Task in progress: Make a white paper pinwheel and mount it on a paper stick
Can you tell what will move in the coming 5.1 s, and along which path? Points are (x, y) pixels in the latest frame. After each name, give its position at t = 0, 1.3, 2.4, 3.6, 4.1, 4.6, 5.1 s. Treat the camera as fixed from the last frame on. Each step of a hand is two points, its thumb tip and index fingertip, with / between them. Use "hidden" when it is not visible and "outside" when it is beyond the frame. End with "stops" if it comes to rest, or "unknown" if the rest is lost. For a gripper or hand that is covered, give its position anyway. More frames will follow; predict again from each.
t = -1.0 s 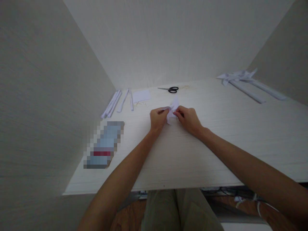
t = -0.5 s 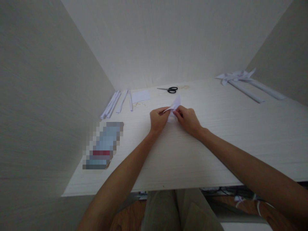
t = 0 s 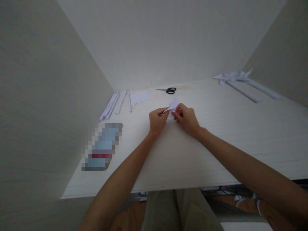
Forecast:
right hand: (173, 113)/(175, 115) (175, 111)/(175, 115) (177, 107)/(178, 113) (176, 108)/(178, 114) (176, 109)/(177, 114) (175, 109)/(177, 115) (174, 112)/(175, 112)

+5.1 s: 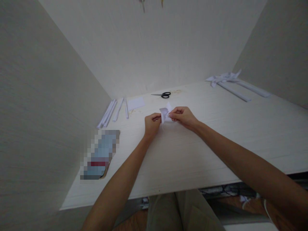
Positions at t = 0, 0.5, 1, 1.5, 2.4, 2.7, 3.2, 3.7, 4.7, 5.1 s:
right hand: (169, 116)/(170, 116) (170, 116)/(171, 116) (170, 113)/(173, 114) (169, 116)/(169, 114) (171, 112)/(173, 118) (172, 113)/(173, 118) (172, 113)/(172, 117) (170, 113)/(173, 116) (169, 114)/(173, 118) (170, 113)/(175, 120)

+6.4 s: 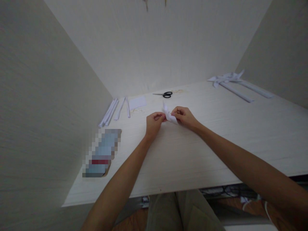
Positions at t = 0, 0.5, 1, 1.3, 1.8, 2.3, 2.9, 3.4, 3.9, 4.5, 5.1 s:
left hand: (166, 116)/(166, 116) (165, 119)/(169, 120) (165, 121)/(169, 123) (166, 121)/(170, 123) (164, 121)/(165, 126) (163, 121)/(165, 125) (164, 121)/(166, 125) (165, 120)/(165, 125) (165, 120)/(166, 124) (165, 120)/(169, 122) (165, 119)/(167, 120)

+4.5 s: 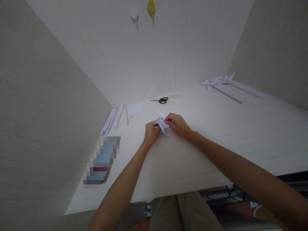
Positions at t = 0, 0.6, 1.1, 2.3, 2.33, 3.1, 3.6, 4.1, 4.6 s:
white paper pinwheel: (162, 123) (162, 122) (159, 119) (153, 118) (153, 118) (153, 117) (150, 118) (157, 118) (165, 121)
left hand: (161, 125)/(165, 127) (160, 124)/(163, 126) (157, 124)/(159, 124) (154, 120)/(155, 121) (155, 120)/(156, 121) (155, 121)/(155, 121) (152, 119)/(153, 123) (157, 120)/(156, 119) (162, 123)/(163, 121)
right hand: (166, 122)/(165, 123) (167, 121)/(166, 120) (173, 116)/(170, 115) (175, 114)/(171, 113) (175, 114)/(171, 113) (175, 115)/(171, 113) (175, 115)/(171, 114) (172, 115)/(171, 114) (169, 112)/(165, 116)

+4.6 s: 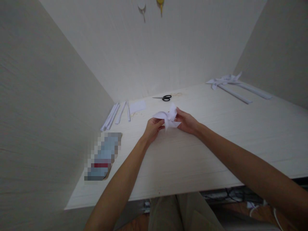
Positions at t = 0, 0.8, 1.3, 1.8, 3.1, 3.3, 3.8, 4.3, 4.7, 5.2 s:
white paper pinwheel: (169, 119) (169, 120) (169, 120) (173, 112) (170, 112) (170, 113) (174, 110) (178, 108) stops
rolled white paper stick: hidden hidden hidden hidden (122, 109) (121, 110) (136, 113) (159, 127) (157, 132) (157, 134)
left hand: (166, 120)/(166, 119) (166, 121)/(166, 120) (166, 121)/(166, 120) (165, 121)/(166, 118) (120, 114)/(121, 112) (119, 115)/(120, 112) (141, 117)/(139, 107) (164, 132)/(161, 116) (157, 119)/(161, 118) (156, 119)/(160, 118)
right hand: (174, 109)/(170, 114) (170, 123)/(169, 121) (170, 123)/(169, 121) (172, 114)/(172, 113) (170, 114)/(168, 113) (170, 114)/(168, 112) (173, 111)/(173, 111) (177, 108)/(179, 108) (176, 111)/(179, 111) (176, 111)/(179, 111)

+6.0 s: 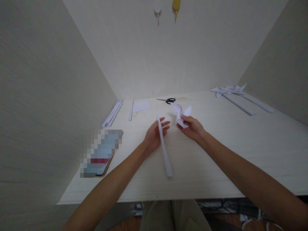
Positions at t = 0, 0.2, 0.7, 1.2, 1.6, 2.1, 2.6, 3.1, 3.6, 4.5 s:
white paper pinwheel: (180, 115) (181, 116) (181, 117) (180, 118) (178, 119) (176, 120) stops
rolled white paper stick: (164, 147) (168, 151) (170, 157) (171, 157) (170, 158) (172, 158) (179, 159) (175, 160) stops
left hand: (161, 121)/(164, 119) (165, 123)/(168, 121) (171, 128)/(171, 119) (172, 128)/(172, 119) (173, 130)/(172, 120) (174, 130)/(173, 120) (175, 131)/(169, 118) (175, 130)/(173, 121) stops
right hand: (180, 116)/(183, 117) (181, 116)/(182, 116) (180, 117)/(181, 119) (180, 118)/(180, 119) (178, 120)/(177, 120) (176, 122)/(176, 122) (175, 121)/(172, 121) stops

